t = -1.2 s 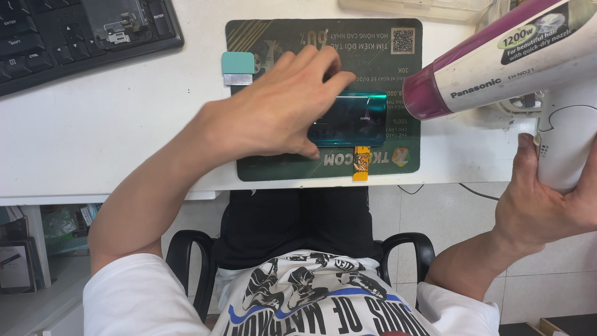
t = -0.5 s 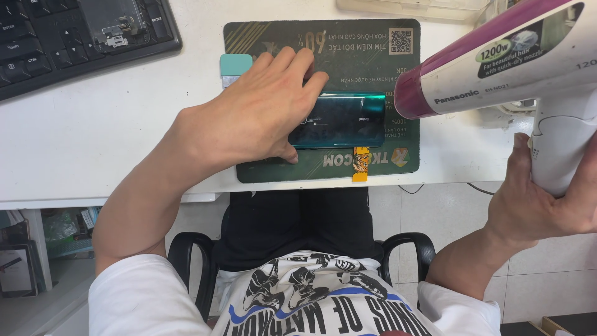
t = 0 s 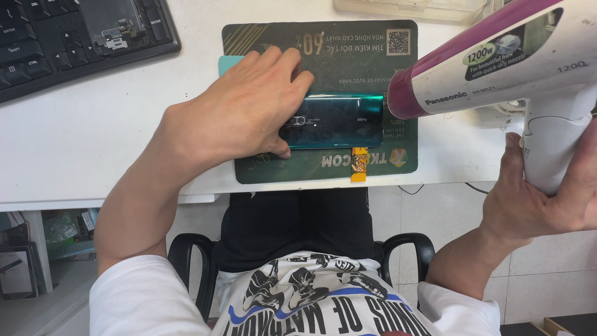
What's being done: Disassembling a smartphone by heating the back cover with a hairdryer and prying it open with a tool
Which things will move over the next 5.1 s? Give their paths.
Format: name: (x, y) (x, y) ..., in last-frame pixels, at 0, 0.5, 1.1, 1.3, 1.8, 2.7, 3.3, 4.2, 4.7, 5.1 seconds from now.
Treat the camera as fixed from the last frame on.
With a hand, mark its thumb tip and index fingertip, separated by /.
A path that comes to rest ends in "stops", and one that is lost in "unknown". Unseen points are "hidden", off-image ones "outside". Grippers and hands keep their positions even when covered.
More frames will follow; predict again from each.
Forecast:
white and purple Panasonic hairdryer: (527, 77) (491, 57) (435, 51) (419, 47) (409, 46) (413, 42) (416, 42) (523, 41) (523, 44) (475, 36)
left hand: (280, 156)/(285, 99) (263, 159)/(249, 113) (263, 161)/(217, 126) (263, 161)/(214, 132) (260, 156)/(219, 133) (265, 156)/(237, 124) (262, 141)/(217, 123) (322, 155)/(318, 101) (277, 150)/(265, 89) (258, 143)/(217, 120)
right hand: (518, 121)/(594, 130) (481, 111)/(554, 109) (442, 96)/(503, 88) (432, 95)/(491, 85) (425, 95)/(480, 83) (427, 90)/(484, 80) (430, 91)/(487, 81) (506, 96)/(595, 98) (507, 91)/(593, 95) (474, 86)/(553, 80)

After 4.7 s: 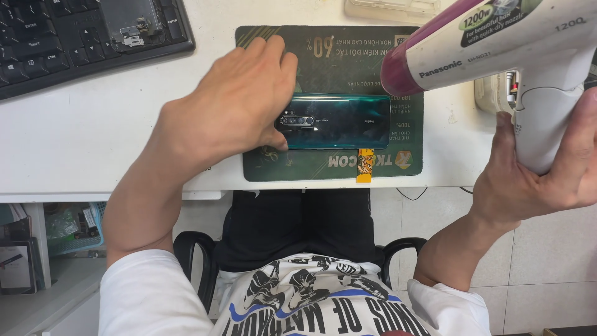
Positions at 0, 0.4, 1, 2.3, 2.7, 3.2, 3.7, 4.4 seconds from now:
white and purple Panasonic hairdryer: (527, 51) (481, 43) (421, 39) (421, 44) (458, 43) (454, 42) (414, 46) (413, 46)
left hand: (283, 149)/(274, 90) (265, 142)/(227, 118) (256, 131)/(217, 115) (241, 64)/(225, 44) (292, 158)/(286, 94) (262, 148)/(239, 102) (255, 140)/(217, 111) (255, 140)/(219, 113)
right hand: (511, 97)/(596, 101) (479, 91)/(557, 85) (437, 85)/(496, 74) (436, 94)/(495, 82) (464, 91)/(533, 83) (460, 90)/(528, 83) (433, 93)/(489, 81) (430, 92)/(486, 81)

